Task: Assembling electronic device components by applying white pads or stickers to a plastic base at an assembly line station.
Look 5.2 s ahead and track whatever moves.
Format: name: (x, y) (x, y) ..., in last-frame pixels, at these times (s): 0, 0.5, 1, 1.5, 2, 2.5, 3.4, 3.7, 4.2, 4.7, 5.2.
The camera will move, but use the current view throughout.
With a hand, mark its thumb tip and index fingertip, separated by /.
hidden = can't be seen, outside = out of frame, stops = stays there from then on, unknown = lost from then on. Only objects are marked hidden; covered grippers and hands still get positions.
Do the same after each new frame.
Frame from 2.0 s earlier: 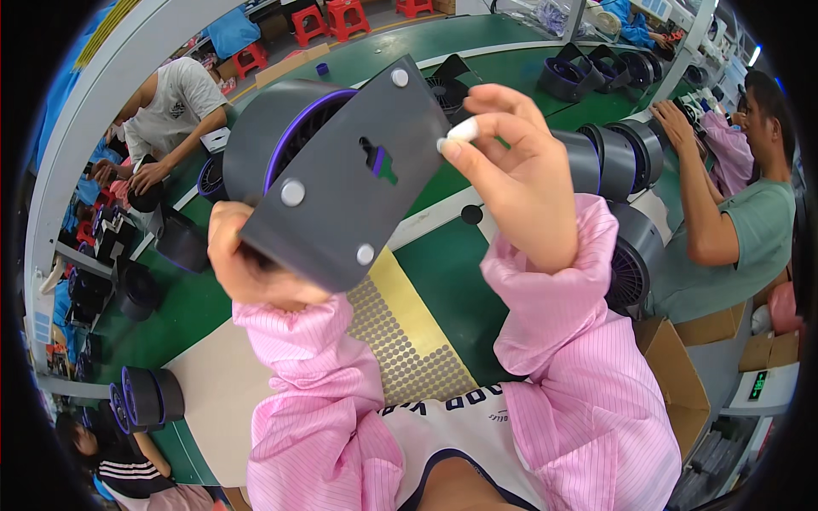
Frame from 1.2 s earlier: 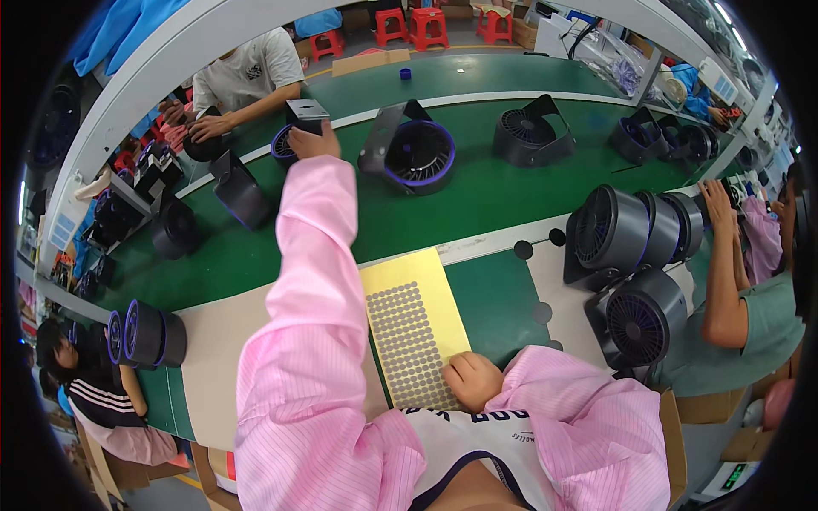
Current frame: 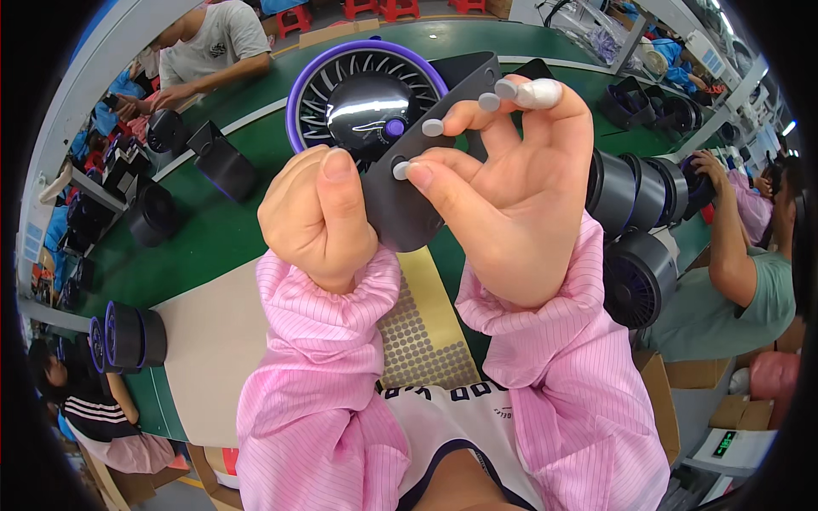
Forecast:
black and purple fan with stand: (383, 128) (392, 131) (396, 132) (423, 136) (409, 133) (378, 102) (389, 125) stops
black and purple fan with stand: hidden hidden hidden hidden hidden (134, 196) (134, 196) (135, 194) (107, 229) (355, 146) (383, 168)
left hand: (325, 154)/(347, 198) (302, 151)/(339, 189) (294, 154)/(333, 200) (323, 185)/(339, 226) (257, 184)/(306, 230) (309, 95)/(331, 120) (147, 221)/(137, 216) (141, 209)/(128, 215) (114, 219)/(97, 249) (329, 196)/(259, 149) (403, 210)/(363, 179)
right hand: (422, 177)/(514, 77) (448, 216)/(528, 129) (481, 131)/(548, 73) (530, 92)/(573, 60) (517, 150)/(518, 140) (456, 293)/(464, 266) (468, 354)/(460, 346) (468, 365)/(461, 353) (452, 352)/(454, 350) (449, 261)/(494, 228) (417, 189)/(487, 85)

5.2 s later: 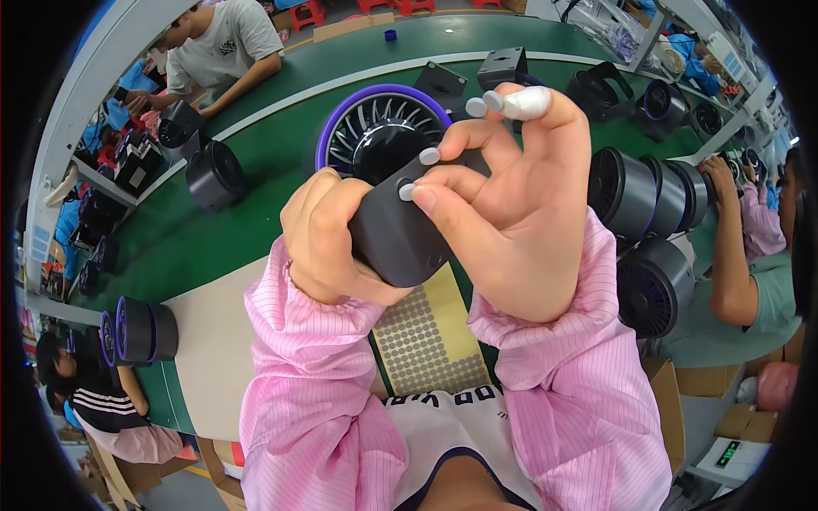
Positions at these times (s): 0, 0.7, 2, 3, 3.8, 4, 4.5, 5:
black and purple fan with stand: (394, 172) (386, 170) (392, 171) (464, 83) stops
black and purple fan with stand: (213, 172) (213, 172) (213, 172) (185, 167) (313, 118) (345, 132) (347, 135) (377, 139)
left hand: (415, 216)/(371, 186) (396, 220)/(336, 158) (359, 225)/(294, 182) (198, 130)/(171, 154) (220, 131)/(258, 161) (261, 155)/(309, 188) (298, 159)/(326, 202) (290, 174)/(333, 224)
right hand: (429, 197)/(507, 85) (429, 244)/(487, 153) (498, 176)/(497, 174) (472, 371)/(465, 359) (438, 262)/(479, 191) (379, 208)/(465, 76) (358, 197)/(450, 73) (474, 86)/(556, 36)

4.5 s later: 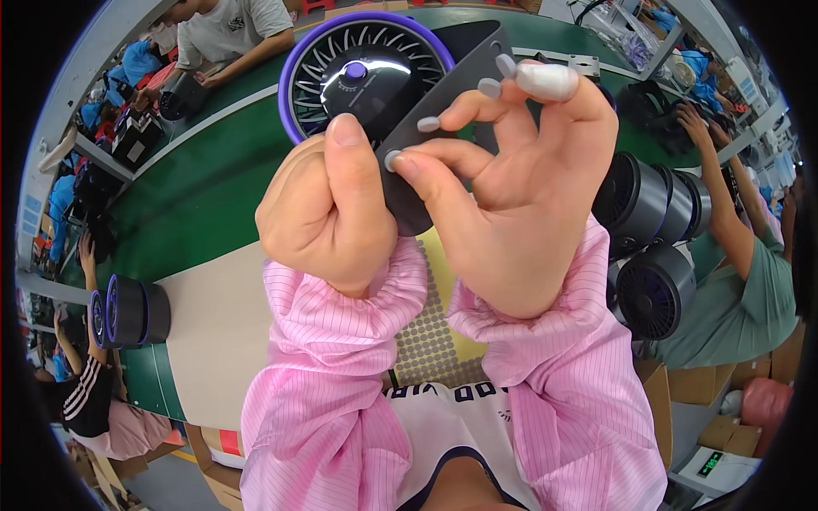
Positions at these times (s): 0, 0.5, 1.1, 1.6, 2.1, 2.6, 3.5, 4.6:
black and purple fan with stand: (383, 109) (414, 116) (393, 115) (400, 116) (403, 116) (402, 112) (370, 113) (370, 113)
black and purple fan with stand: hidden hidden hidden hidden (177, 168) (177, 168) (177, 159) (400, 115)
yellow sheet of round pads: (435, 319) (435, 319) (435, 319) (435, 319) (435, 319) (435, 319) (435, 319) (452, 270)
left hand: (341, 123)/(366, 175) (338, 136)/(373, 198) (306, 128)/(355, 186) (285, 116)/(351, 169) (269, 140)/(336, 176) (294, 134)/(350, 180) (200, 128)/(181, 143) (247, 113)/(301, 154)
right hand: (408, 170)/(533, 55) (535, 74)/(610, 40) (505, 100)/(594, 61) (438, 211)/(503, 133) (543, 125)/(543, 117) (525, 120)/(546, 101) (476, 372)/(471, 362) (483, 280)/(474, 244)

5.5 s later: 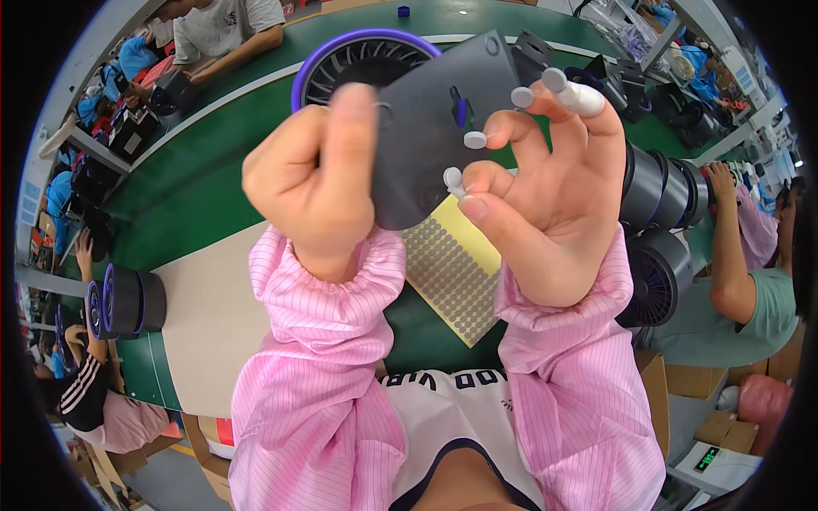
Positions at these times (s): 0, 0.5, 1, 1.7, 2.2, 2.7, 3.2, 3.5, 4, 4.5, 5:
black and purple fan with stand: (403, 118) (418, 104) (424, 112) (442, 98) (425, 113) (415, 113) (438, 108) (457, 110) (468, 105) (445, 108) (413, 86)
left hand: (341, 89)/(353, 144) (485, 166)/(379, 163) (481, 140)/(394, 149) (514, 194)/(400, 160) (206, 189)/(362, 138) (222, 185)/(367, 143) (364, 219)/(405, 171) (318, 265)/(386, 185) (350, 282)/(379, 190) (191, 272)/(331, 189) (195, 171)/(312, 142)
right hand: (470, 207)/(567, 71) (533, 174)/(659, 70) (514, 201)/(615, 62) (523, 142)/(662, 142) (468, 207)/(568, 101) (463, 191)/(559, 101) (474, 158)/(580, 47) (570, 75)/(612, 34) (555, 65)/(604, 34) (567, 129)/(559, 122) (511, 154)/(567, 104)

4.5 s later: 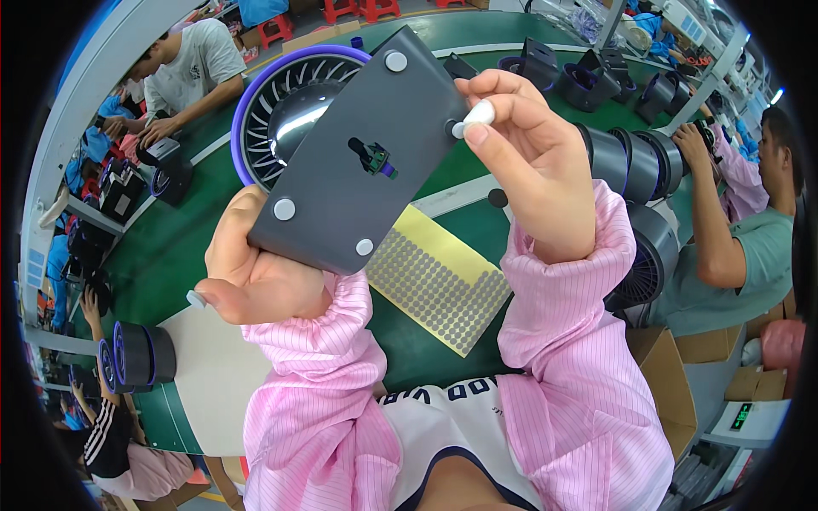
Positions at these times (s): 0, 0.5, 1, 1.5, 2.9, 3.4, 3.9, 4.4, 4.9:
black and purple fan with stand: (348, 147) (327, 132) (315, 128) (444, 94) stops
black and purple fan with stand: (169, 172) (169, 172) (169, 172) (165, 156) (291, 163) (287, 190) (256, 206) (262, 187) (328, 159)
yellow sheet of round pads: (432, 278) (432, 278) (393, 289) (396, 276) (408, 296) (422, 310) stops
left hand: (179, 305)/(282, 230) (176, 231)/(265, 193) (287, 111)/(305, 127) (193, 137)/(174, 157) (182, 158)/(242, 152) (205, 165)/(276, 195) (212, 174)/(286, 188) (251, 177)/(312, 198) (231, 226)/(307, 231)
right hand: (474, 132)/(465, 128) (444, 166)/(482, 106) (424, 355)/(415, 323) (474, 329)/(461, 316) (461, 324)/(461, 314) (385, 227)/(419, 107) (375, 184)/(403, 83) (338, 174)/(371, 65) (439, 69)/(437, 68)

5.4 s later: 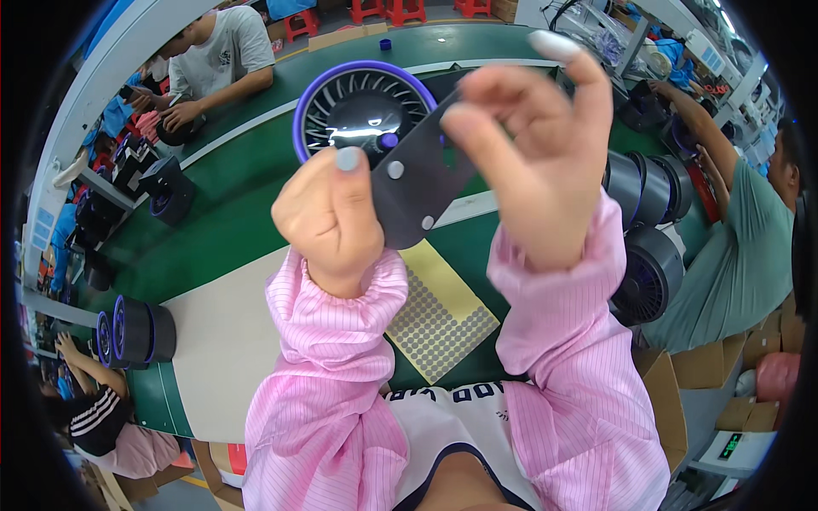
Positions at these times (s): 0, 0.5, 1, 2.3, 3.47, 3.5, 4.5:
black and purple fan with stand: (383, 143) (383, 139) (380, 151) (381, 122) (405, 125) (405, 125) hidden
black and purple fan with stand: (167, 192) (167, 192) (167, 192) (167, 192) (301, 111) (306, 116) (333, 185)
yellow sheet of round pads: (437, 310) (437, 310) (437, 310) (412, 305) (407, 299) stops
left hand: (353, 151)/(363, 182) (402, 154)/(387, 188) (265, 173)/(301, 206) (344, 96)/(355, 122) (214, 128)/(245, 127) (220, 124)/(256, 128) (291, 135)/(327, 193)
right hand: (454, 122)/(536, 37) (434, 151)/(484, 98) (499, 144)/(543, 98) (453, 355)/(442, 323) (471, 335)/(465, 327) (474, 331)/(467, 323) (417, 217)/(467, 123)

